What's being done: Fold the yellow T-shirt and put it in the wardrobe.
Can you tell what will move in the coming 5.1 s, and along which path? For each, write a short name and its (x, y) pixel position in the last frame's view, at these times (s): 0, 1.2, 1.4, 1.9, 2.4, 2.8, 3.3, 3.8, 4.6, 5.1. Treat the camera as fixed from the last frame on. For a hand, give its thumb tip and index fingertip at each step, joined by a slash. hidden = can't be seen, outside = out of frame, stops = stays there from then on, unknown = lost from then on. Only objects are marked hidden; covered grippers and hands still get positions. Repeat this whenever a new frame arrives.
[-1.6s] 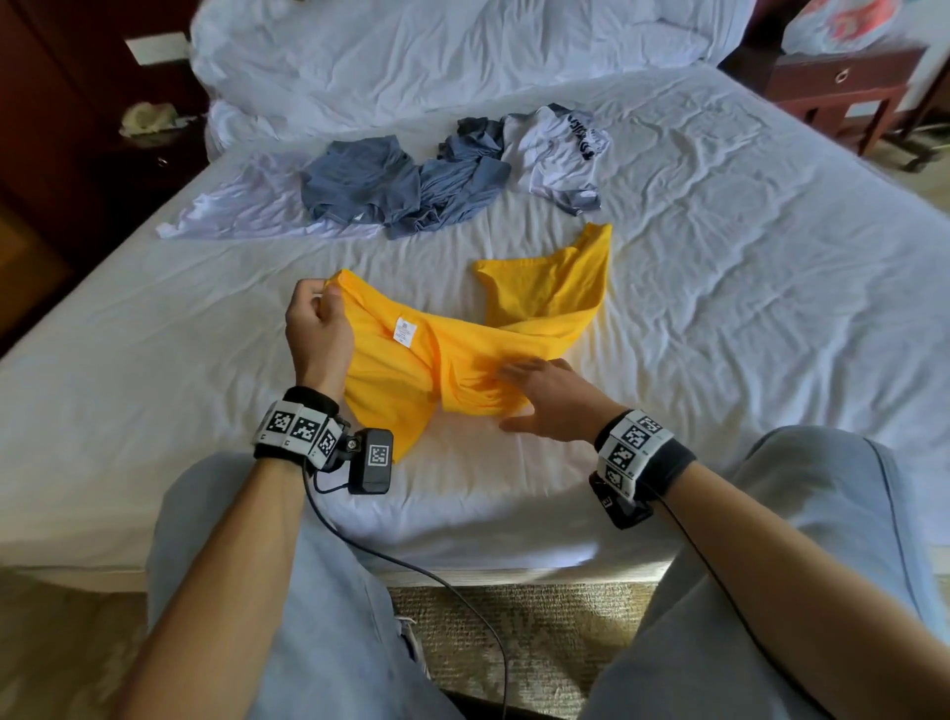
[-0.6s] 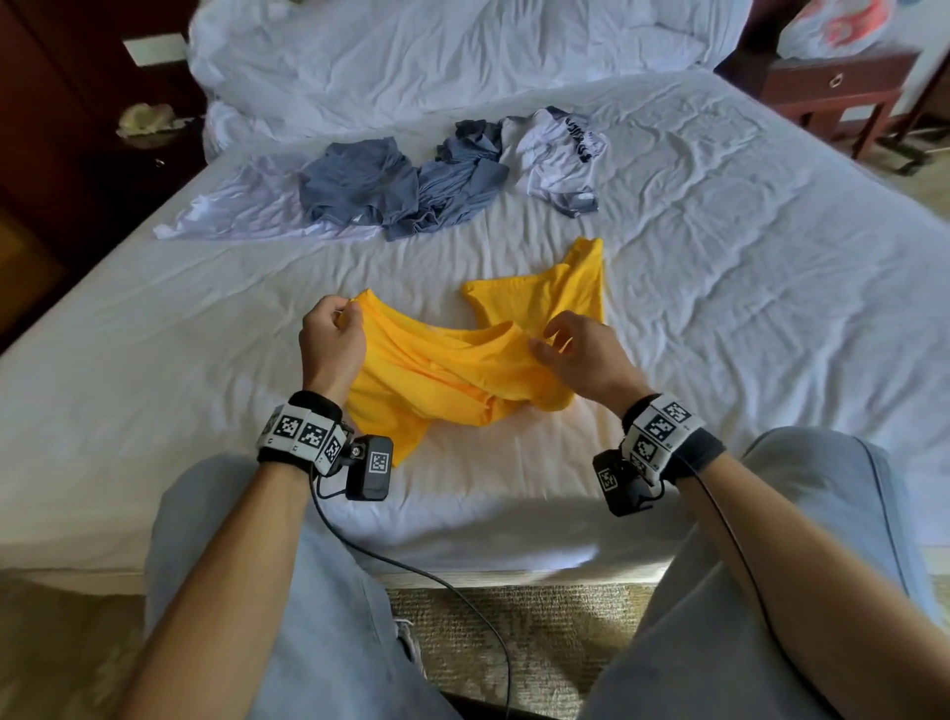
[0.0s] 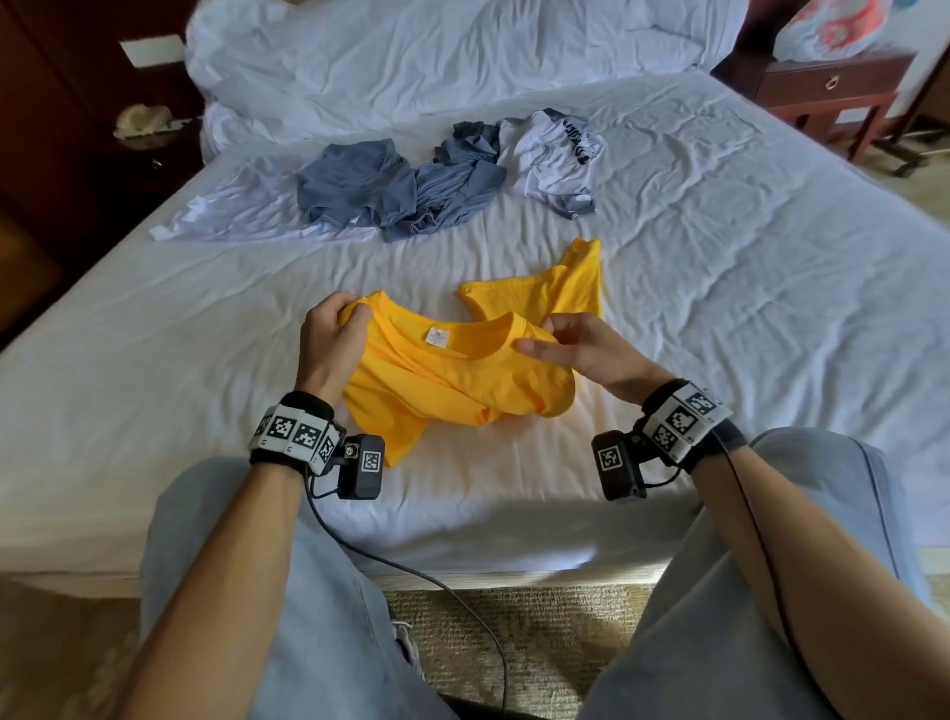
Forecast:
yellow T-shirt: (463, 364) (464, 362) (464, 365) (464, 370) (465, 305) outside hidden (505, 417) (503, 434) (500, 436)
left hand: (362, 307)/(366, 319) (344, 313)/(346, 303) (332, 314)/(334, 305) (340, 315)/(342, 319) (321, 242)/(342, 256) outside unknown
right hand: (520, 346)/(544, 353) (544, 343)/(541, 331) (523, 362)/(518, 350) (531, 360)/(539, 350) (591, 243)/(595, 236) outside unknown

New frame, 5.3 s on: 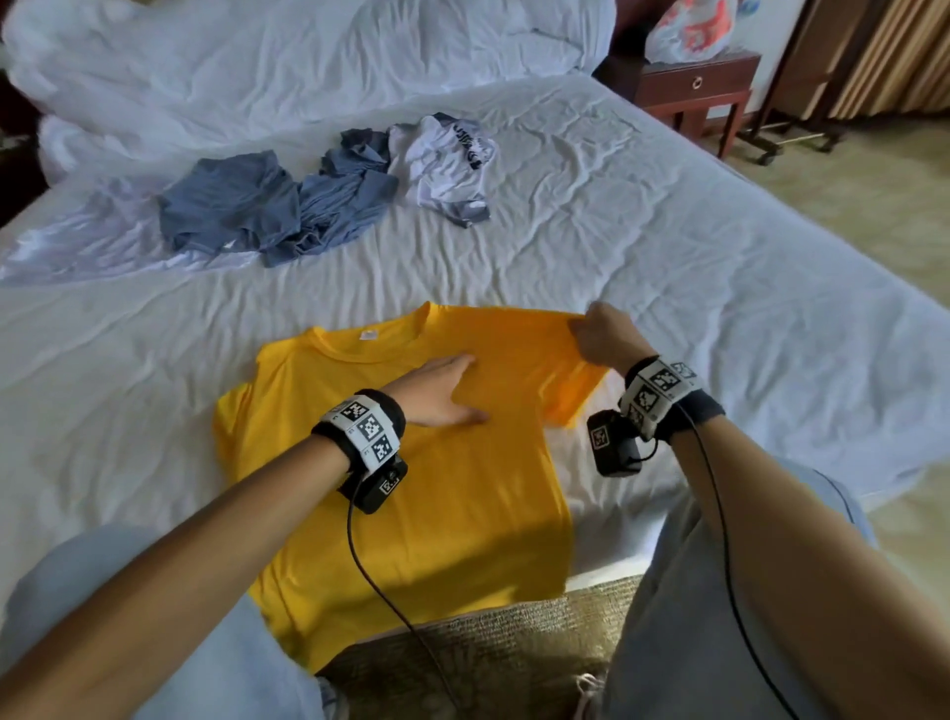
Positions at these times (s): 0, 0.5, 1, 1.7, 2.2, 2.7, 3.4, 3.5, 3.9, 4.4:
yellow T-shirt: (416, 468) (421, 465) (410, 473) (416, 467) (415, 459) (427, 456) (389, 472) (401, 469) (416, 467) (419, 463)
left hand: (493, 414)/(474, 353) (493, 423)/(486, 344) (364, 386)/(353, 324) (230, 408)/(236, 414) (116, 376)/(105, 377) (170, 450)/(140, 445) (174, 372)/(185, 379) (187, 395)/(194, 405) (243, 431)/(248, 443) (255, 421)/(244, 428)
right hand: (574, 318)/(588, 332) (533, 332)/(550, 308) (455, 368)/(473, 324) (263, 420)/(262, 383) (253, 430)/(275, 385) (220, 433)/(242, 394) (250, 442)/(266, 403) (245, 444)/(262, 400) (259, 396)/(277, 379) (335, 385)/(331, 359)

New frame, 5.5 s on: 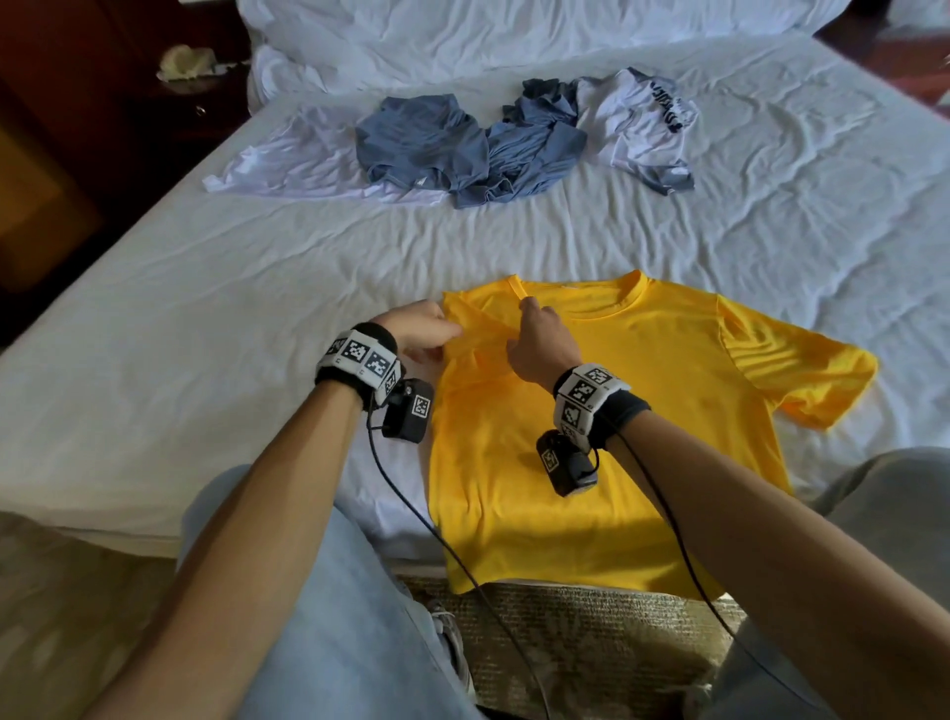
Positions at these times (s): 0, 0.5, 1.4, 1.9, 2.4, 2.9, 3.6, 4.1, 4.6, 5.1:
yellow T-shirt: (601, 430) (596, 432) (585, 434) (585, 434) (574, 434) (595, 434) (574, 428) stops
left hand: (462, 334)/(453, 345) (472, 404)/(444, 304) (494, 338)/(468, 291) (556, 364)/(524, 319) (783, 423)/(722, 315) (784, 422)/(730, 317) (538, 390)/(510, 328) (462, 310)/(441, 323) (437, 278)/(439, 273) (448, 275)/(444, 261)
right hand: (519, 341)/(524, 318) (536, 338)/(535, 325) (610, 361)/(625, 313) (726, 329)/(752, 287) (845, 370)/(855, 364) (778, 293)/(783, 292) (679, 360)/(682, 357) (718, 305)/(729, 311) (735, 262)/(729, 270) (709, 270)/(709, 278)

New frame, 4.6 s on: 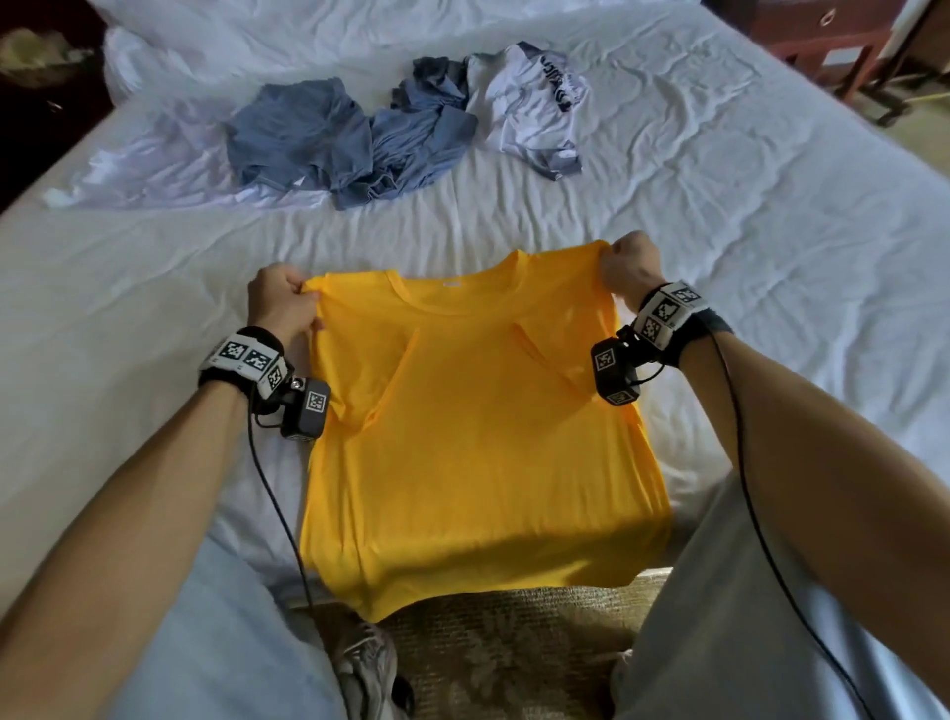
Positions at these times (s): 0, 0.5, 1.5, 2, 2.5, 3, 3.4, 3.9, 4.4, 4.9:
yellow T-shirt: (478, 423) (484, 424) (479, 424) (483, 428) (479, 430) (481, 413) (480, 426) (483, 444) (484, 477) (481, 432)
left hand: (307, 295)/(308, 290) (324, 289)/(318, 273) (330, 445)/(305, 462) (295, 457)/(299, 473) (302, 508)/(285, 541) (372, 638)/(362, 592) (339, 670)/(325, 622) (358, 647)/(349, 621) (364, 519)/(391, 539) (314, 435)/(317, 442)
right hand: (613, 251)/(609, 259) (592, 260)/(593, 268) (641, 395)/(651, 412) (655, 388)/(658, 403) (582, 523)/(610, 559) (638, 582)/(639, 559) (635, 603)/(627, 563) (608, 605)/(612, 615) (579, 579)/(563, 569) (627, 413)/(633, 428)

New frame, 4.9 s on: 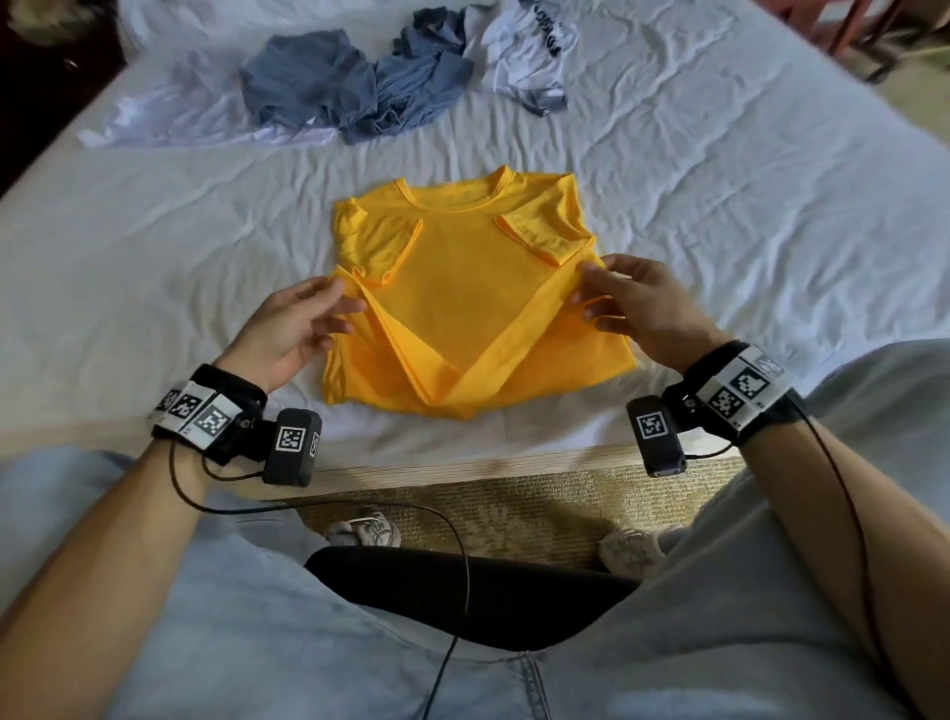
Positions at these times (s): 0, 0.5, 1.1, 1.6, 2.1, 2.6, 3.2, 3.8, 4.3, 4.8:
yellow T-shirt: (472, 297) (463, 277) (466, 248) (473, 255) (468, 256) (473, 240) (464, 239) (466, 242) (482, 231) (473, 237)
left hand: (342, 277)/(344, 288) (282, 208)/(283, 219) (343, 171)/(332, 167) (347, 184)/(348, 179) (355, 188)/(334, 170) (346, 308)/(321, 315) (415, 272)/(410, 256) (599, 290)/(600, 275) (612, 262)/(619, 264) (599, 266)/(614, 267)
right hand: (584, 262)/(589, 276) (619, 209)/(610, 213) (575, 175)/(573, 168) (573, 173)/(565, 171) (527, 163)/(547, 141) (395, 319)/(385, 266) (517, 267)/(512, 221) (620, 222)/(620, 210) (609, 163)/(594, 180) (583, 150)/(568, 175)

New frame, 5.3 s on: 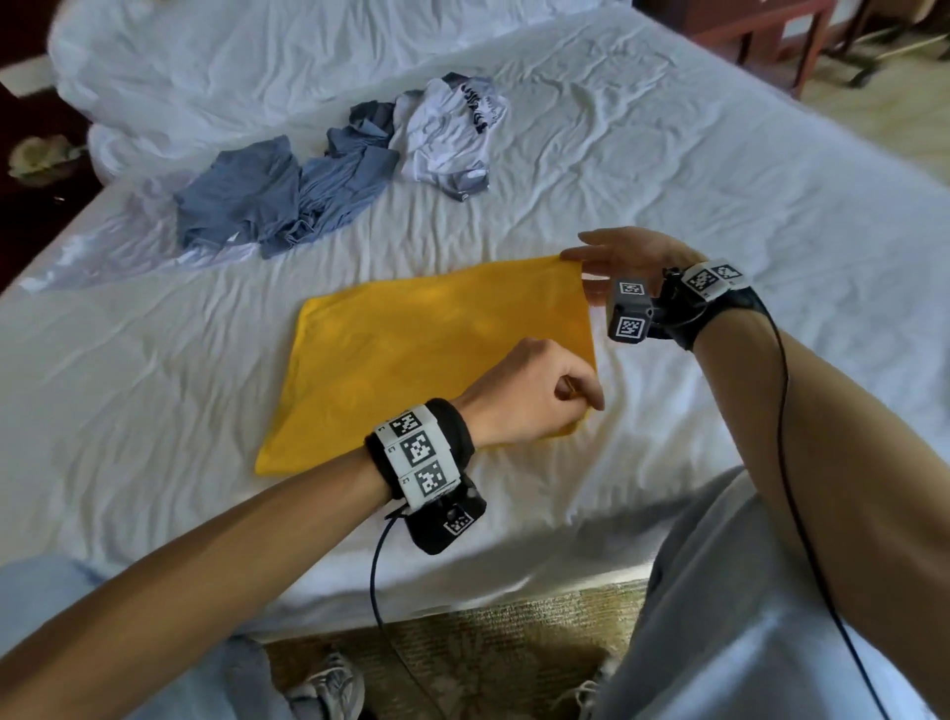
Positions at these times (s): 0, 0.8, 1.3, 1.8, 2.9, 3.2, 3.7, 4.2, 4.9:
yellow T-shirt: (433, 361) (418, 360) (374, 383) (376, 380) (376, 377) (367, 379) (370, 372) (357, 391) (350, 459)
left hand: (582, 401)/(603, 407) (382, 403)/(397, 390) (288, 460)/(292, 455) (301, 445)/(298, 463) (337, 461)/(345, 425) (352, 476)/(344, 454) (336, 467)/(335, 439) (280, 428)/(293, 428) (293, 420)/(261, 443)
right hand: (581, 239)/(566, 261) (444, 209)/(436, 214) (318, 281)/(325, 286) (301, 336)/(317, 308) (404, 454)/(385, 381) (405, 467)/(406, 440) (396, 437)/(411, 432) (385, 409)/(393, 418) (417, 407)/(426, 415)

